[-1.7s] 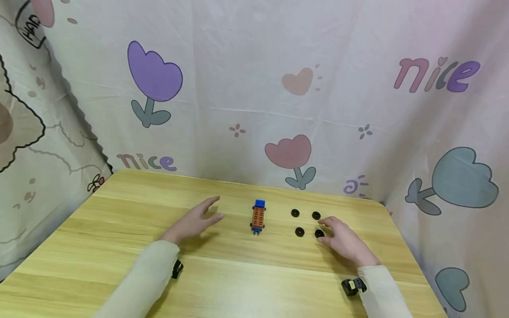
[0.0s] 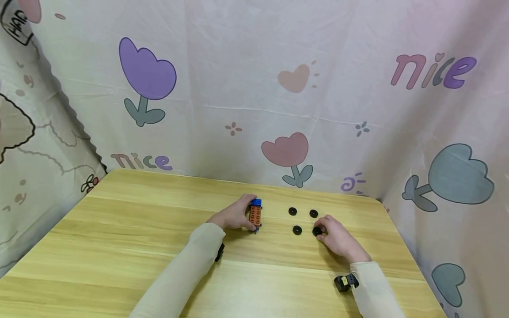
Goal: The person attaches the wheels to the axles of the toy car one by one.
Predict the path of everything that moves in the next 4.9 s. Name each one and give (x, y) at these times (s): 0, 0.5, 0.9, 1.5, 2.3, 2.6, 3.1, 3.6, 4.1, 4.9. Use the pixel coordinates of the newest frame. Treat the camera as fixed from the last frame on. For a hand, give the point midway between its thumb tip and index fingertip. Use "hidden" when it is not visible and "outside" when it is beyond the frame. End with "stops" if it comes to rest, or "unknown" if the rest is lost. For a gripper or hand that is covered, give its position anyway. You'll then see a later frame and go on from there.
black toy wheel: (317, 231) (317, 228) (312, 228) (297, 226) (275, 230) (271, 231) (268, 232) stops
right hand: (312, 233) (312, 230) (307, 229) (291, 229) (268, 234) (264, 235) stops

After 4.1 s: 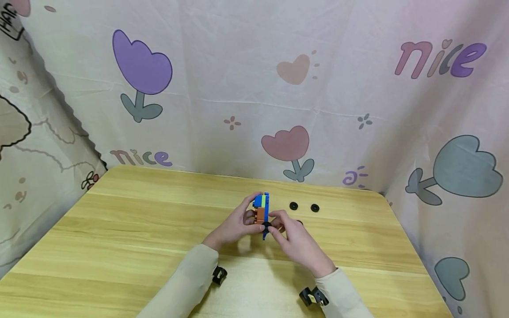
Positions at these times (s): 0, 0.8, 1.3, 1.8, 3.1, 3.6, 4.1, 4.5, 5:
right hand: (263, 225) (263, 229) (264, 230) (264, 227) (294, 224) (292, 226) stops

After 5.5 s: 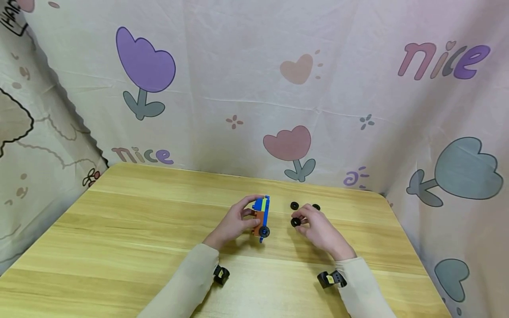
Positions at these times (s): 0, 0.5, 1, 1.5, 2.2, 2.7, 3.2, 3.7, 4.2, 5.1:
black toy wheel: (296, 222) (295, 221) (292, 219) (289, 216) (280, 213) (274, 211) (272, 210) (271, 210) stops
right hand: (290, 225) (289, 224) (286, 223) (283, 219) (274, 216) (267, 214) stops

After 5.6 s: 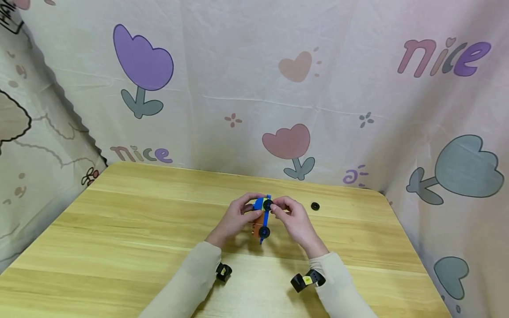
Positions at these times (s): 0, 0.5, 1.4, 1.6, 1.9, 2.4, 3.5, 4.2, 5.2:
blue and orange toy car: (262, 218) (260, 213) (257, 207) (258, 207) (259, 206) (260, 205) (260, 209) (264, 213) (262, 219)
black toy wheel: (264, 232) (264, 228) (267, 218) (267, 217) (270, 213) (274, 208) (273, 207) hidden hidden
black toy wheel: (268, 205) (266, 201) (259, 193) (258, 193) (260, 191) (258, 190) (254, 193) hidden hidden
left hand: (259, 205) (256, 201) (249, 198) (249, 198) (247, 199) (247, 201) (249, 208) (255, 215) (257, 216)
right hand: (266, 207) (264, 212) (260, 222) (260, 222) (264, 219) (270, 213) (272, 213) (274, 209) (269, 212)

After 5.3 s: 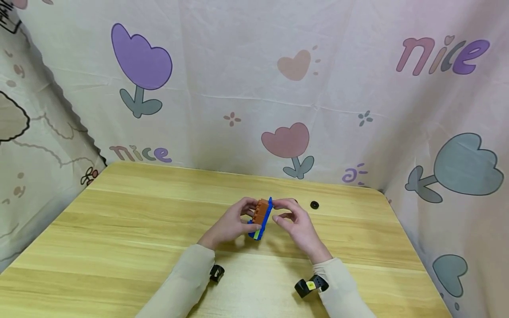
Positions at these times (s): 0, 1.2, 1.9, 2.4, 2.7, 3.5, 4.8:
black toy wheel: (314, 205) (314, 205) (314, 204) (314, 204) (315, 204) (307, 207) (294, 212)
right hand: (268, 211) (311, 204) (309, 206) (310, 206) (310, 206) (302, 209) (289, 214)

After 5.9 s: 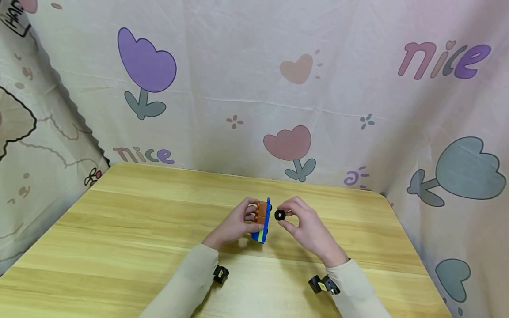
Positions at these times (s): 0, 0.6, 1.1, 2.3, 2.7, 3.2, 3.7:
black toy wheel: (280, 215) (274, 213) (272, 213) stops

